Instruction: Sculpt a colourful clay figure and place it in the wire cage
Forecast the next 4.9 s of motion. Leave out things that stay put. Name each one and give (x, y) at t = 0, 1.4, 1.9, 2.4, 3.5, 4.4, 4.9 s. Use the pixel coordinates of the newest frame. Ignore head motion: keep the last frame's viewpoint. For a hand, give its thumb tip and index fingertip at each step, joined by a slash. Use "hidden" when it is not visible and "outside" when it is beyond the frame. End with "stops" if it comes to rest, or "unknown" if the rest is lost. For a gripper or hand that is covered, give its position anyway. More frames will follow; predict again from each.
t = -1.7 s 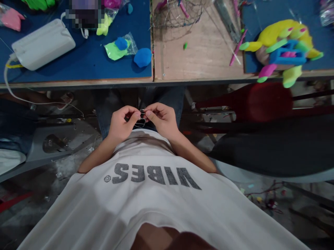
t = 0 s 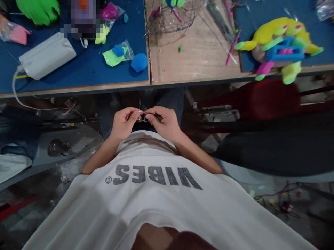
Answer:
blue clay lump: (139, 62) (139, 62) (154, 77) (155, 92) (149, 97) (147, 99) (151, 104)
small bent wire frame: (144, 117) (166, 82) (165, 80) hidden hidden hidden hidden
left hand: (141, 111)/(142, 114) (147, 74)/(135, 61) (152, 61)/(154, 65) (161, 84)/(162, 85) (155, 91)/(157, 96) (139, 96)/(163, 94) unknown
right hand: (146, 115)/(143, 117) (179, 61)/(172, 72) (175, 56)/(165, 67) (157, 77)/(152, 83) (151, 99)/(156, 91) (137, 125)/(138, 84) (150, 124)/(142, 80)

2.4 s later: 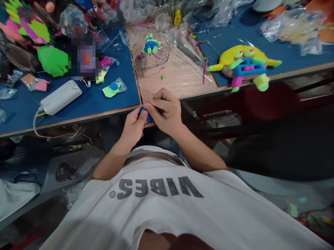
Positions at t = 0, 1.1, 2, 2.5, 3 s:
blue clay lump: (147, 115) (144, 119) (141, 122) (145, 125) (142, 141)
left hand: (150, 110)/(153, 108) (148, 115)/(151, 117) (133, 121)/(154, 116) unknown
right hand: (146, 105)/(145, 109) (144, 121)/(149, 114) (136, 144)/(133, 110) (146, 142)/(136, 107) (121, 160)/(120, 118)

